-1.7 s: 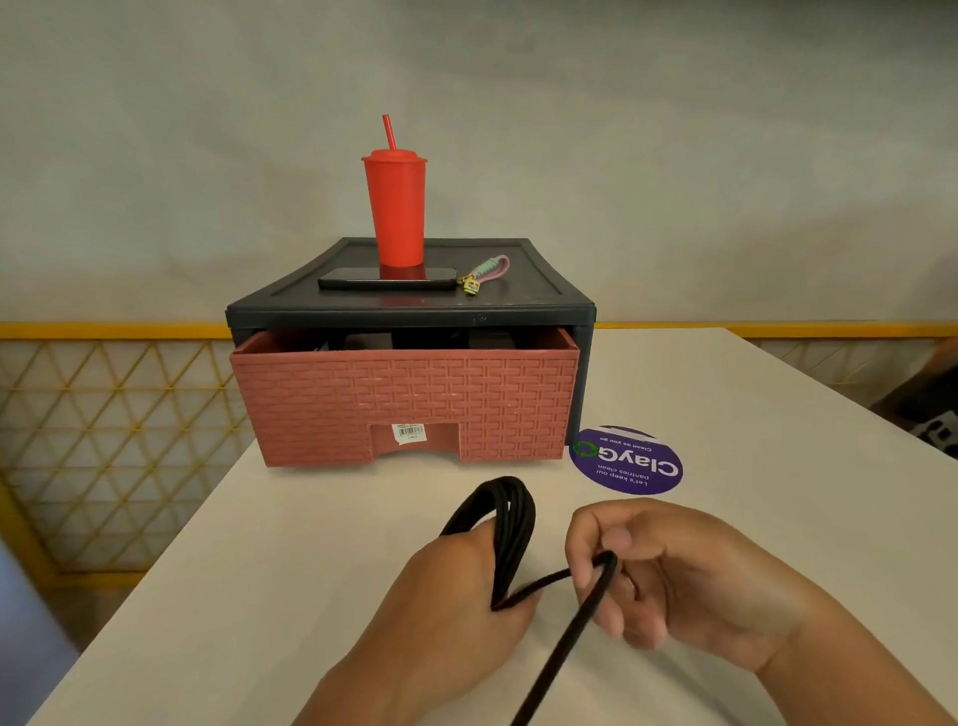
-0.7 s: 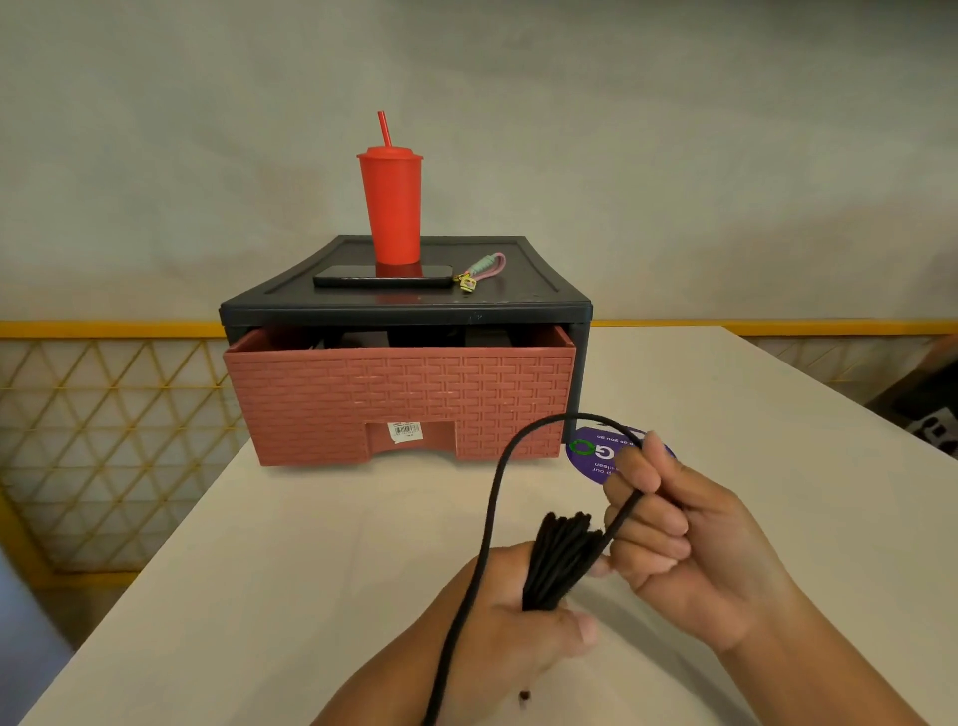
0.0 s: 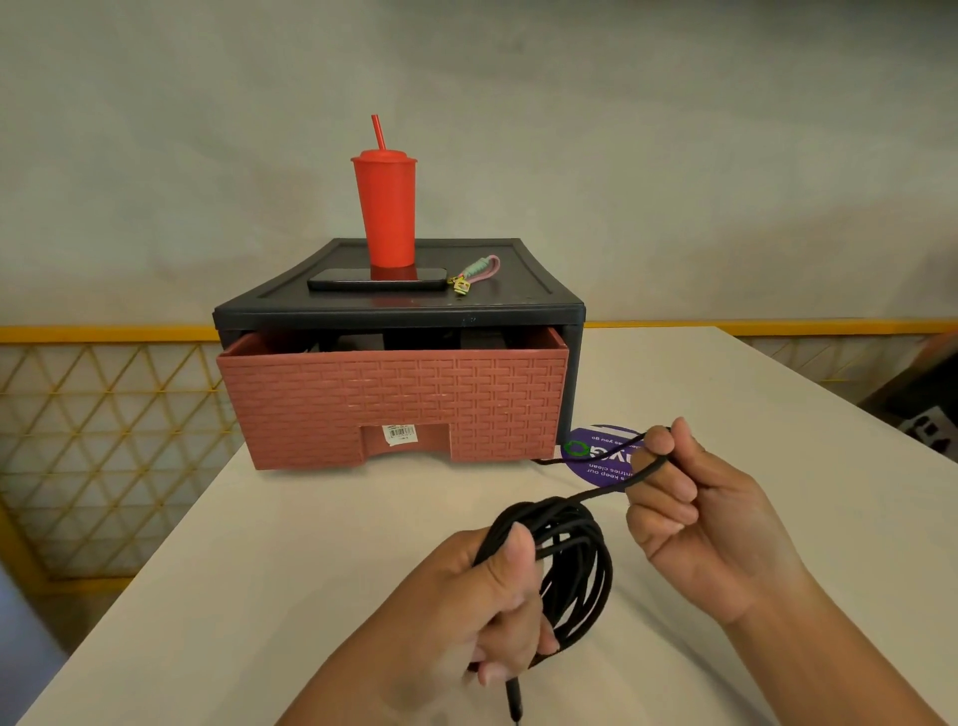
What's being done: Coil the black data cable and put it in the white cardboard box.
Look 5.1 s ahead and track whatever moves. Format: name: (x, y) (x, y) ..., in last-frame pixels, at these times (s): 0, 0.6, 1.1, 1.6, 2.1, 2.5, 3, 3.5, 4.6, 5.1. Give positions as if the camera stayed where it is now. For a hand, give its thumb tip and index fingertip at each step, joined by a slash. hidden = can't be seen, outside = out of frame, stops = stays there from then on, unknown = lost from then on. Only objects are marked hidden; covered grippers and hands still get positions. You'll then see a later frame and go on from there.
black data cable: (557, 569) (479, 523) (461, 516) (440, 505) (471, 519) (480, 524) (501, 550) (515, 558) (514, 573) (441, 512)
left hand: (529, 526)/(500, 611) (411, 447)/(455, 509) (397, 441)/(440, 501) (376, 433)/(426, 486) (409, 443)/(455, 507) (412, 446)/(458, 513) (434, 456)/(484, 534) (450, 465)/(501, 539) (495, 487)/(519, 562) (370, 431)/(405, 490)
right hand: (638, 430)/(585, 434) (692, 417)/(676, 442) (693, 424)/(681, 431) (666, 436)/(640, 430) (594, 496)/(553, 477) (572, 495)/(583, 529) (609, 488)/(536, 581) (596, 517)/(515, 538) (503, 533)/(482, 507) (806, 434)/(821, 435)

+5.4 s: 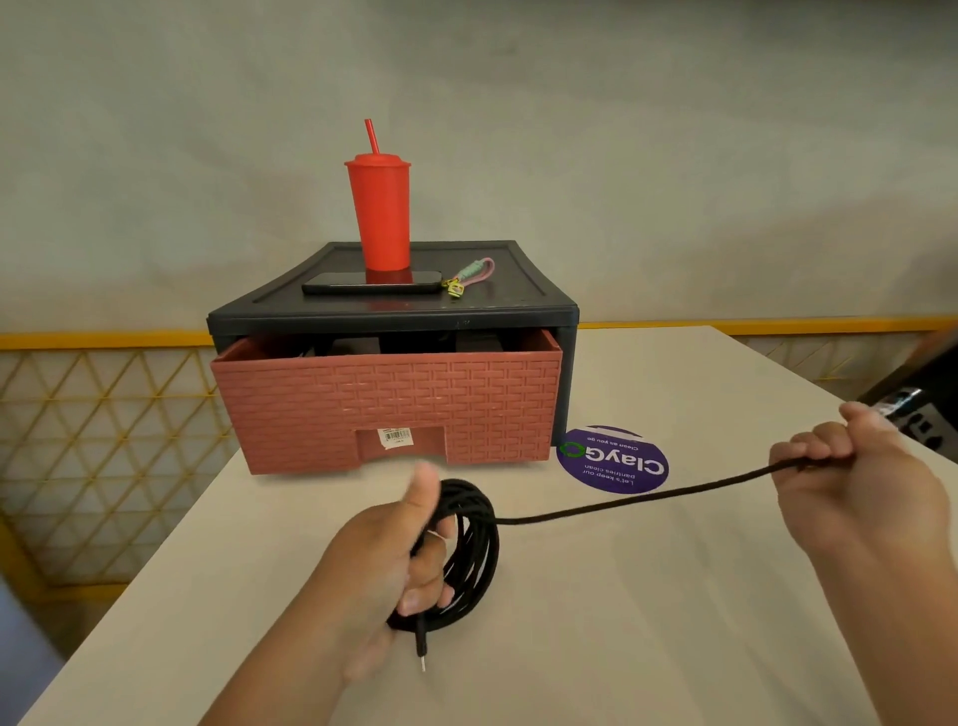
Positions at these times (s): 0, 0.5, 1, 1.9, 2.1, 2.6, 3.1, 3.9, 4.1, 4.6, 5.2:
black data cable: (457, 551) (451, 563) (455, 561) (451, 551) (453, 555) (455, 568) (460, 549) (495, 562) (494, 565) (509, 586) (511, 589)
left hand: (429, 462)/(453, 533) (460, 507)/(424, 552) (462, 504)/(441, 540) (444, 495)/(425, 528) (452, 502)/(417, 538) (467, 518)/(457, 539) (455, 489)/(444, 515) (472, 488)/(487, 529) (471, 490)/(482, 529) (495, 512)/(530, 543) (513, 512)/(515, 579)
right hand: (846, 421)/(848, 406) (891, 392)/(867, 395) (885, 368)/(849, 368) (659, 426)/(641, 455) (758, 394)/(723, 409) (859, 377)/(811, 381) (582, 509)/(576, 541) (538, 546)/(518, 556) (557, 570)/(532, 576) (520, 555)/(509, 464) (525, 574)/(516, 435)

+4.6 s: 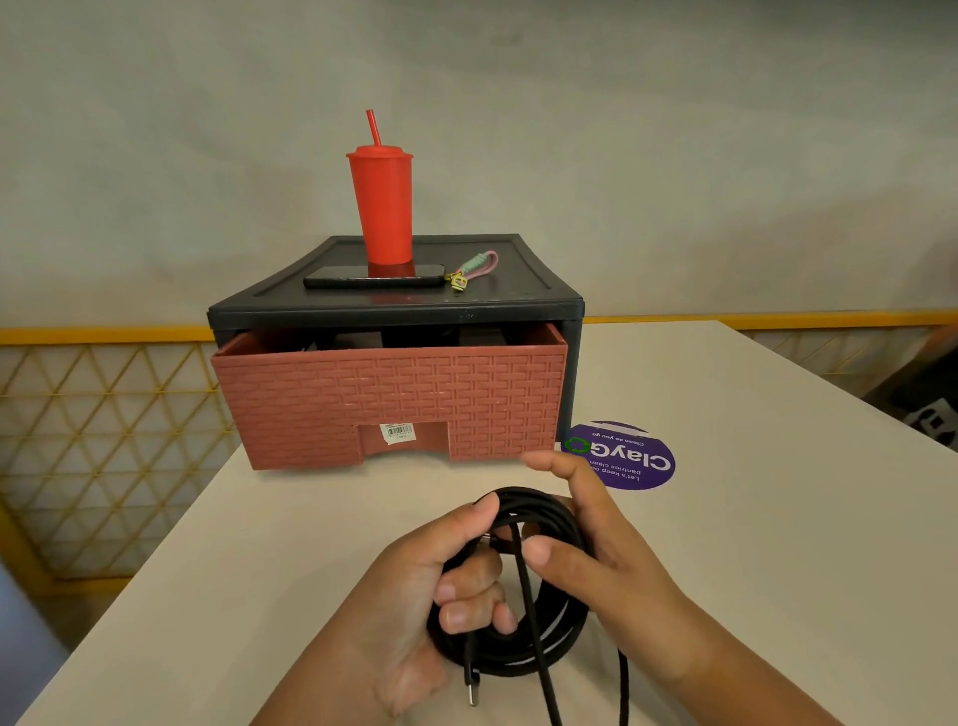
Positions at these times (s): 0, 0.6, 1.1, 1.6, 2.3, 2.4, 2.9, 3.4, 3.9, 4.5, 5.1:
black data cable: (513, 584) (516, 587) (510, 591) (505, 571) (453, 521) (439, 521) (388, 493) (368, 485) (407, 482) (454, 485) (476, 492)
left hand: (499, 508)/(535, 540) (518, 508)/(520, 577) (507, 516)/(501, 553) (491, 494)/(486, 544) (416, 460)/(420, 511) (394, 458)/(398, 506) (334, 441)/(350, 482) (310, 438)/(337, 479) (336, 434)/(366, 480) (387, 453)/(422, 491) (421, 461)/(469, 524)
right hand: (525, 553)/(514, 460) (530, 572)/(521, 430) (539, 605)/(492, 452) (510, 585)/(481, 505) (453, 595)/(437, 585) (457, 627)/(443, 605) (628, 533)/(608, 549) (563, 636)/(551, 642) (512, 597)/(469, 575) (485, 539)/(478, 572) (496, 534)/(476, 553)

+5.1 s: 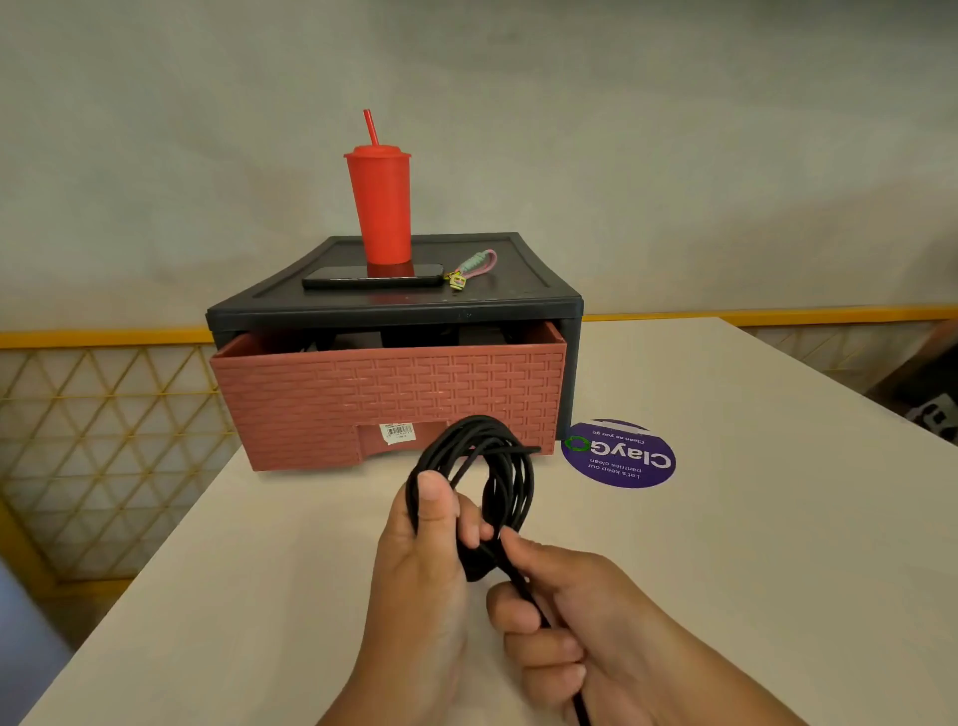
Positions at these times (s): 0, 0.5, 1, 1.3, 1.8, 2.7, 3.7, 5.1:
black data cable: (474, 491) (409, 471) (413, 465) (427, 468) (462, 481) (478, 477) (498, 476) (442, 500)
left hand: (418, 461)/(467, 523) (330, 445)/(383, 477) (358, 463)/(420, 495) (376, 460)/(433, 496) (391, 464)/(442, 504) (428, 465)/(475, 510) (519, 521)/(520, 505) (399, 469)/(376, 509)
right hand: (494, 533)/(475, 552) (483, 538)/(441, 531) (464, 557)/(425, 584) (471, 549)/(432, 543) (487, 519)/(443, 556) (501, 504)/(478, 535) (518, 500)/(489, 501) (565, 484)/(565, 494)

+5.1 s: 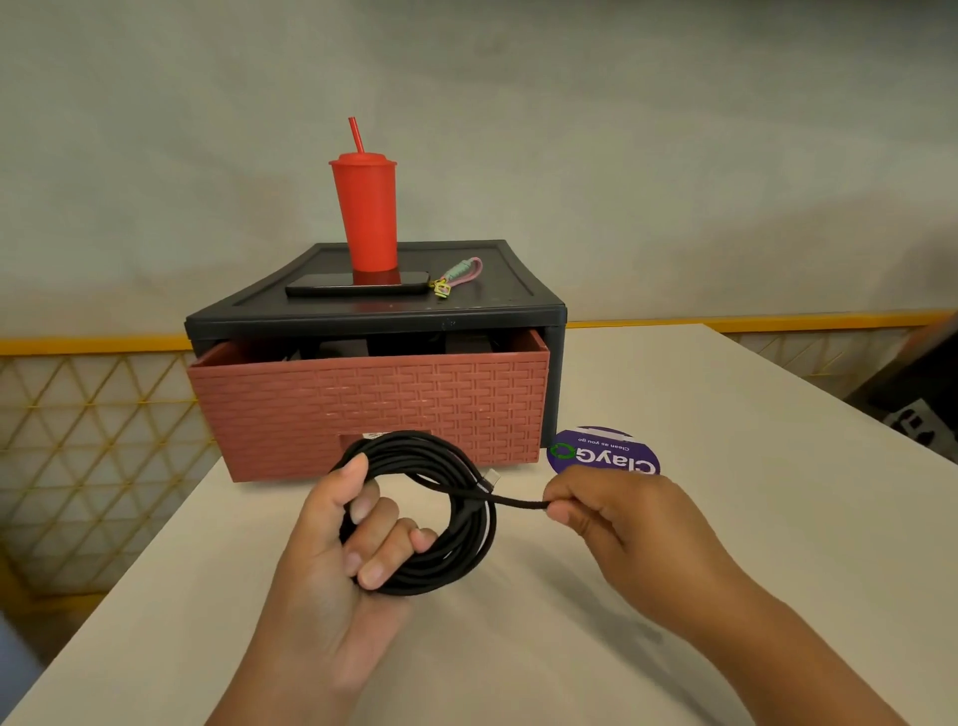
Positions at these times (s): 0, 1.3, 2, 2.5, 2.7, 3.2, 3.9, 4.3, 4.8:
black data cable: (421, 512) (482, 520) (470, 508) (472, 501) (489, 517) (492, 510) (415, 487) (442, 500) (467, 533)
left hand: (374, 483)/(353, 522) (488, 503)/(474, 511) (482, 516)/(473, 500) (460, 507)/(484, 488) (457, 522)/(504, 484) (532, 562)/(565, 539) (451, 472)/(423, 438) (477, 551)/(479, 475) (473, 513)/(468, 566)
right hand: (547, 494)/(547, 504) (526, 500)/(520, 505) (533, 495)/(535, 498) (558, 481)/(555, 488) (520, 500)/(510, 497) (484, 545)/(471, 508) (504, 532)/(482, 484) (481, 537)/(479, 471) (486, 565)/(519, 571)

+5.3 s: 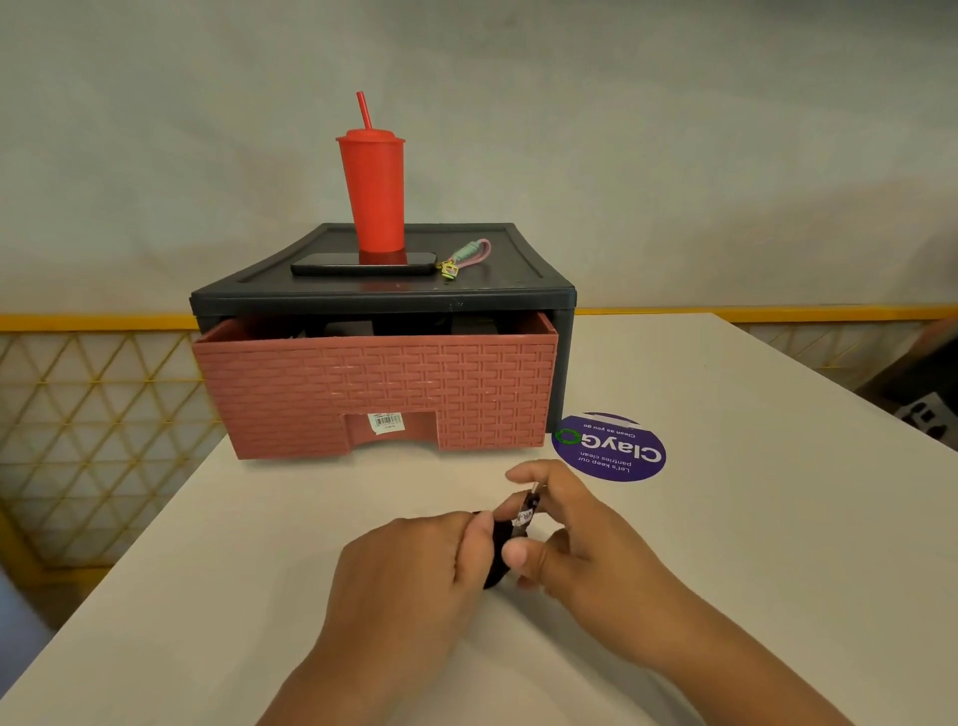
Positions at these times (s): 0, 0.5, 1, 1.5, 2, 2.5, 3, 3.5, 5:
black data cable: (501, 548) (530, 533) (654, 524) (658, 530) (658, 530) (658, 530) (658, 530) hidden (652, 514)
red woven-pattern plastic drawer: (380, 391) (380, 391) (380, 391) (380, 391) (377, 387) (358, 458) (280, 584) stops
white cardboard box with open flap: hidden hidden hidden hidden hidden (297, 383) (297, 383) (286, 453) outside
left hand: (482, 494)/(466, 561) (581, 620)/(611, 532) (542, 567)/(562, 531) (485, 529)/(506, 506) (344, 376)/(387, 405) (309, 438)/(375, 459) (304, 589)/(328, 616) (300, 556)/(272, 489) outside/(291, 702)
right hand: (492, 536)/(494, 482) (559, 525)/(568, 467) (661, 482)/(698, 432) (747, 420)/(718, 433) (507, 325)/(499, 288) (464, 326)/(482, 306) (398, 384)/(406, 336) (292, 442)/(339, 410) (718, 578)/(692, 523)

